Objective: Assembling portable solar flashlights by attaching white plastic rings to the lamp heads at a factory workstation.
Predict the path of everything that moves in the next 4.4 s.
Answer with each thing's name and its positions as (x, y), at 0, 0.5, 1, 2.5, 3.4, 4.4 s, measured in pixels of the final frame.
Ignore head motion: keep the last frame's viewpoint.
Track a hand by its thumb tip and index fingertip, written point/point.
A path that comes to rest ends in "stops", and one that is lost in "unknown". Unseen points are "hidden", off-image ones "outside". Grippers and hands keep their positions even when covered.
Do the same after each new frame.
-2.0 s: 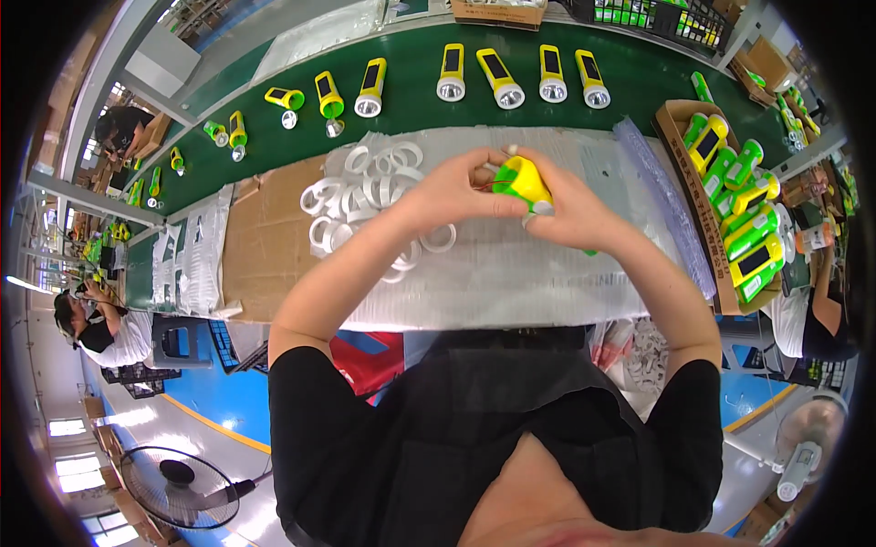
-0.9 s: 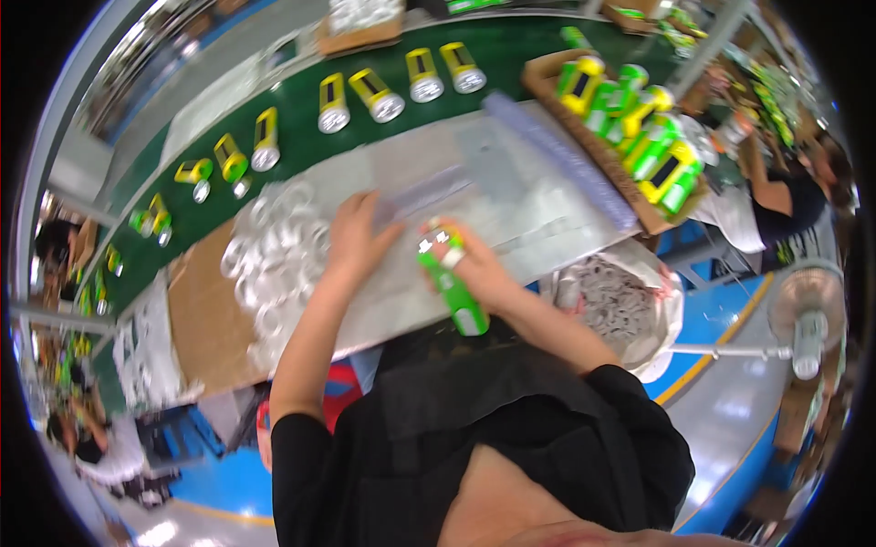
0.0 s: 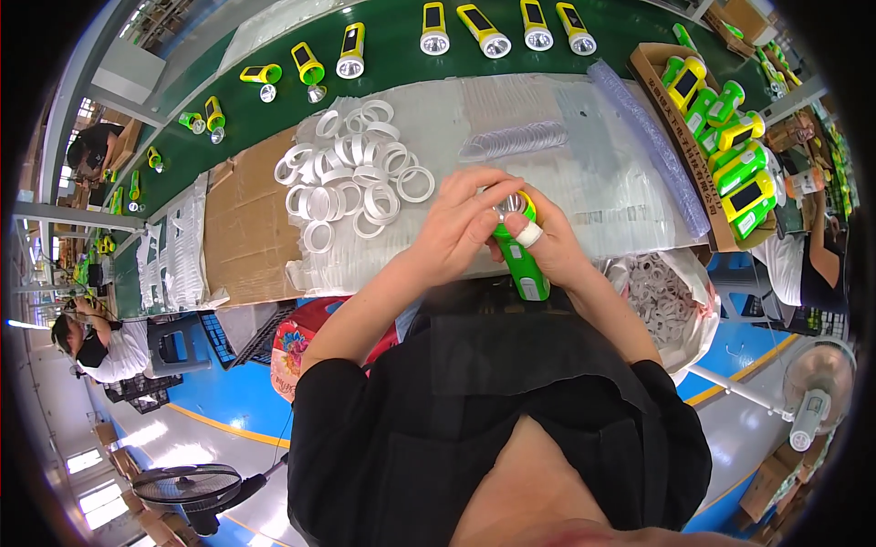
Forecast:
green and yellow solar flashlight: (521, 248) (504, 257) (501, 191) (509, 201) (532, 199) (532, 203)
white plastic ring: hidden hidden (423, 143) (483, 154) (545, 162) (552, 157)
clear plastic lens: (506, 204) (492, 214) (497, 160) (504, 166) (545, 160) hidden
left hand: (495, 212)/(513, 183) (487, 216)/(506, 191) (429, 162)/(430, 127) (490, 196)/(483, 164) (554, 201)/(534, 163) (560, 199)/(543, 160)
right hand: (506, 211)/(489, 192) (493, 211)/(479, 185) (491, 169)/(485, 144) (494, 179)/(483, 142) (557, 186)/(543, 150) (554, 178)/(579, 141)

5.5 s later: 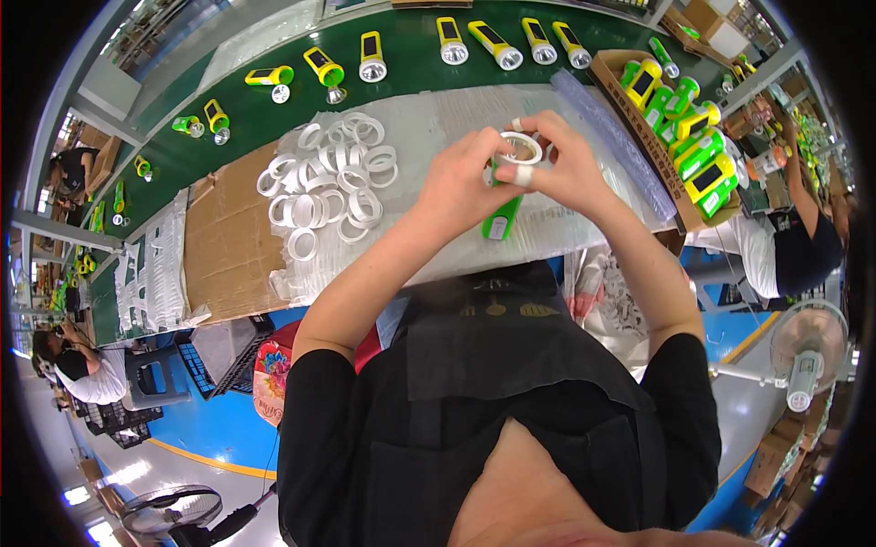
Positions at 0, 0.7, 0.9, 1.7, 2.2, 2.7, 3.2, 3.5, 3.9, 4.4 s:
green and yellow solar flashlight: (505, 191) (503, 188) (503, 178) (500, 181) (505, 188) (521, 236) (517, 202) (465, 61) (438, 34) (468, 32)
green and yellow solar flashlight: (643, 82) (643, 82) (643, 82) (643, 82) (643, 82) (643, 82) (643, 82) (643, 82) (640, 84) (601, 32)
white plastic ring: (516, 149) (509, 146) (506, 150) (497, 161) (498, 169) (527, 213) (517, 178) (417, 47) (444, 56) (476, 48)
clear plastic lens: (516, 149) (508, 147) (504, 150) (495, 163) (494, 169) (518, 216) (494, 188) hidden hidden hidden
left hand: (525, 186)/(506, 153) (514, 179)/(495, 147) (517, 184)/(491, 149) (527, 177)/(514, 119) (527, 172)/(521, 128) (552, 255)/(582, 155) (535, 198)/(546, 142) (426, 40)/(420, 37) (451, 62)/(448, 45) (408, 50)/(397, 31)
right hand: (504, 169)/(514, 126) (501, 167)/(522, 118) (472, 212)/(489, 177) (473, 224)/(476, 199) (487, 221)/(497, 205) (495, 300)/(490, 281) (499, 255)/(490, 228) (611, 93)/(616, 76) (637, 111)/(617, 91) outside/(606, 2)

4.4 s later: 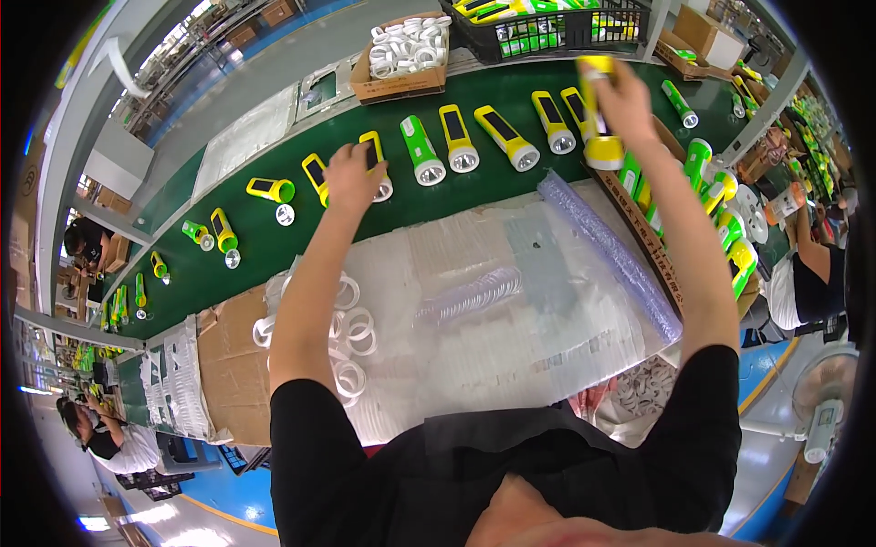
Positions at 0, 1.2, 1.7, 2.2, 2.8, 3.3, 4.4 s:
green and yellow solar flashlight: (318, 178) (340, 170) (343, 171) (341, 170) (449, 329) (447, 438) (479, 417)
green and yellow solar flashlight: (600, 112) (525, 130) (525, 130) (525, 130) (525, 130) (525, 130) hidden
green and yellow solar flashlight: (717, 196) (689, 160) (513, 126) (486, 114) (453, 206) stops
left hand: (386, 161)/(372, 138) (349, 169)/(330, 155) (365, 175)/(351, 161) (353, 170)/(349, 159) (421, 346)/(422, 301) (408, 391)/(419, 370) (454, 384)/(462, 346)
right hand: (589, 65)/(602, 65) (693, 179)/(686, 129) (484, 107)/(503, 109) (467, 78)/(484, 56) (456, 344)/(423, 275) (421, 417)/(416, 382) (465, 384)/(453, 356)

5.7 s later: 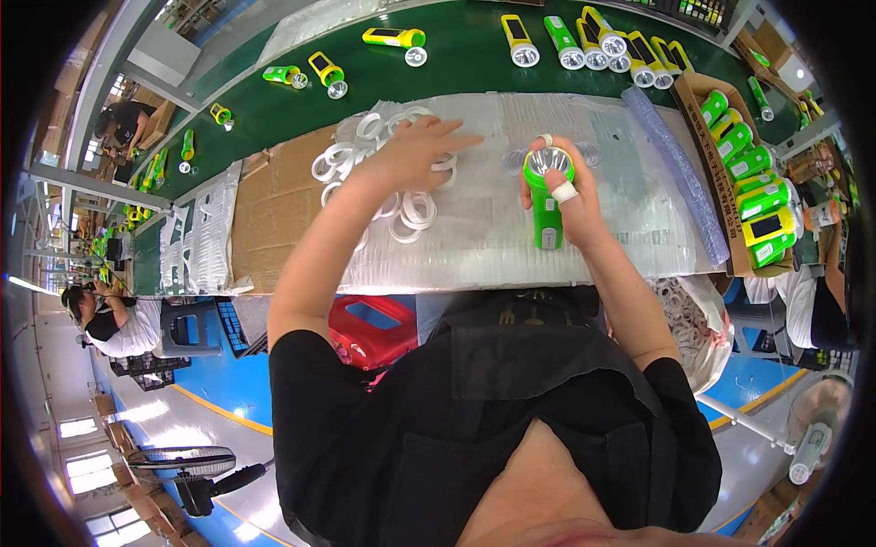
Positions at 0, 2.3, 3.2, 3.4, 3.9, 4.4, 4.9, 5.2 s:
green and yellow solar flashlight: (549, 197) (570, 202) (552, 184) (517, 291) (485, 17) (476, 35) stops
green and yellow solar flashlight: (393, 38) (393, 38) (393, 38) (393, 38) (393, 38) (423, 36) (426, 36) (405, 48)
green and yellow solar flashlight: hidden hidden (773, 228) (773, 228) (773, 228) (764, 216) (761, 208) (676, 85)
green and yellow solar flashlight: hidden hidden hidden hidden hidden (763, 206) (757, 192) (687, 51)
white plastic ring: (441, 160) (594, 183) (578, 174) (520, 276) (506, 15) (416, 48) stops
clear plastic lens: (549, 163) (589, 163) (555, 163) (506, 276) (470, 25) hidden hidden hidden
left hand: (440, 159)/(475, 137) (598, 199)/(594, 161) (580, 193)/(569, 153) (554, 305)/(577, 243) (500, 30)/(479, 10) (455, 34)/(435, 20) (461, 34)/(441, 31) (427, 41)/(415, 40)
right hand: (545, 168)/(533, 144) (585, 188)/(604, 144) (527, 216)/(539, 183) (519, 329)/(509, 305) (757, 253)/(749, 189) (761, 249)/(757, 199) (771, 231)/(776, 186) (666, 61)/(672, 36)

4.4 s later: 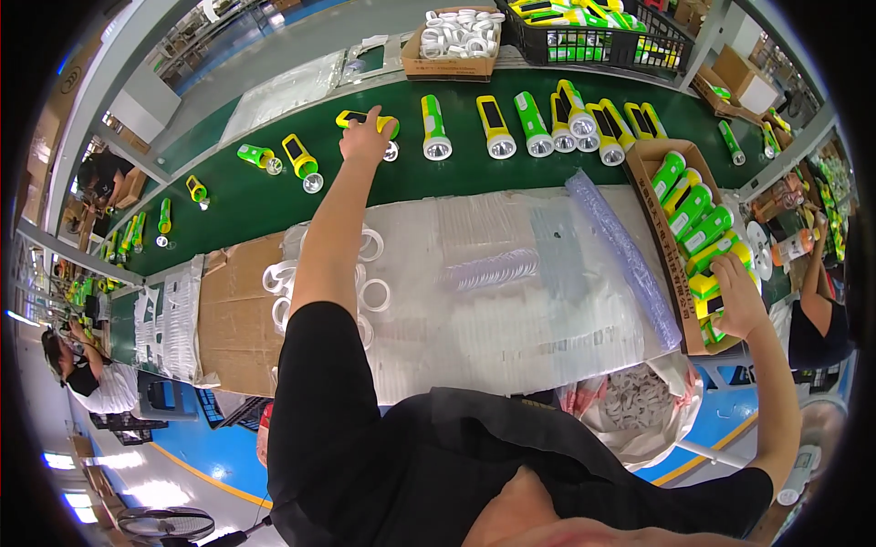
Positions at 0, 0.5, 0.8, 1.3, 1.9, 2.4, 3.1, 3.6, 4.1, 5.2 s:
green and yellow solar flashlight: (367, 123) (372, 122) (351, 138) (303, 199) (443, 264) (463, 372) (488, 367) (487, 365) (476, 389) (477, 325)
green and yellow solar flashlight: (719, 294) (718, 284) (621, 175) (463, 125) stops
green and yellow solar flashlight: (721, 271) (716, 257) (637, 123) (483, 121) stops
clear plastic lens: hidden hidden hidden hidden hidden hidden (444, 272) (463, 318) (467, 364) (472, 322)
left hand: (397, 121)/(378, 106) (404, 120)/(387, 114) (369, 132)/(359, 128) (311, 184)/(307, 174) (404, 266)/(424, 234) (421, 325)/(437, 316) (459, 282)/(445, 247) (459, 324)/(467, 288) (450, 372)/(475, 349) (380, 297)/(394, 261)
right hand: (719, 314)/(714, 266) (730, 295)/(736, 248) (609, 142)/(619, 106) (451, 102)/(492, 94) (437, 292)/(409, 211) (430, 364)/(436, 323) (485, 330)/(469, 311) (476, 337)/(465, 315) (460, 372)/(447, 336) (456, 344)/(457, 292)

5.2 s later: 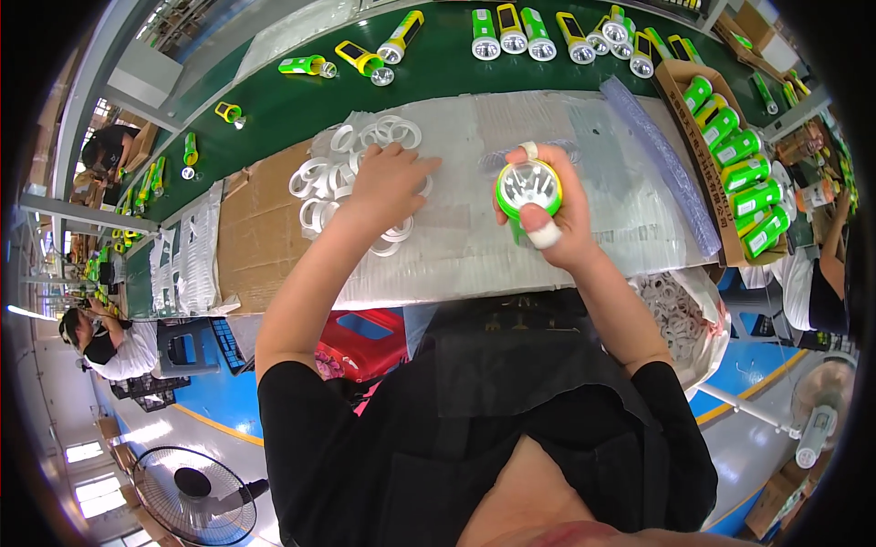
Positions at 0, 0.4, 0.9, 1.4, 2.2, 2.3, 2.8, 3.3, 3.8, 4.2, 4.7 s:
green and yellow solar flashlight: (528, 201) (513, 196) (520, 200) (537, 203) (543, 205) (541, 200) (512, 260) (460, 35) (464, 22) (475, 29) (475, 29)
green and yellow solar flashlight: (360, 59) (360, 59) (360, 59) (360, 59) (360, 59) (360, 59) (360, 59) (360, 59) (395, 47) (501, 153) (515, 281)
white plastic ring: (415, 182) (465, 149) (506, 168) (549, 170) (560, 160) (559, 152) (504, 234) (461, 60) (468, 43) (477, 45) (477, 45)
clear plastic lens: (528, 186) (509, 176) (510, 169) (549, 169) (561, 158) (559, 153) (513, 233) hidden hidden hidden hidden
left hand: (417, 193)/(431, 155) (465, 181)/(465, 129) (507, 208)/(511, 173) (552, 210)/(555, 172) (563, 188)/(562, 157) (562, 190)/(561, 155) (554, 277)/(543, 251) (424, 52)/(392, 32) (399, 44)/(381, 48) (483, 151)/(476, 136) (495, 221)/(512, 207)
right hand: (513, 207)/(510, 157) (499, 188)/(496, 154) (513, 191)/(509, 125) (569, 195)/(556, 163) (566, 187)/(555, 139) (558, 181)/(555, 134) (492, 295)/(488, 272) (485, 41)/(454, 21) (473, 46)/(451, 15) (512, 174)/(474, 110) (485, 245)/(475, 217)

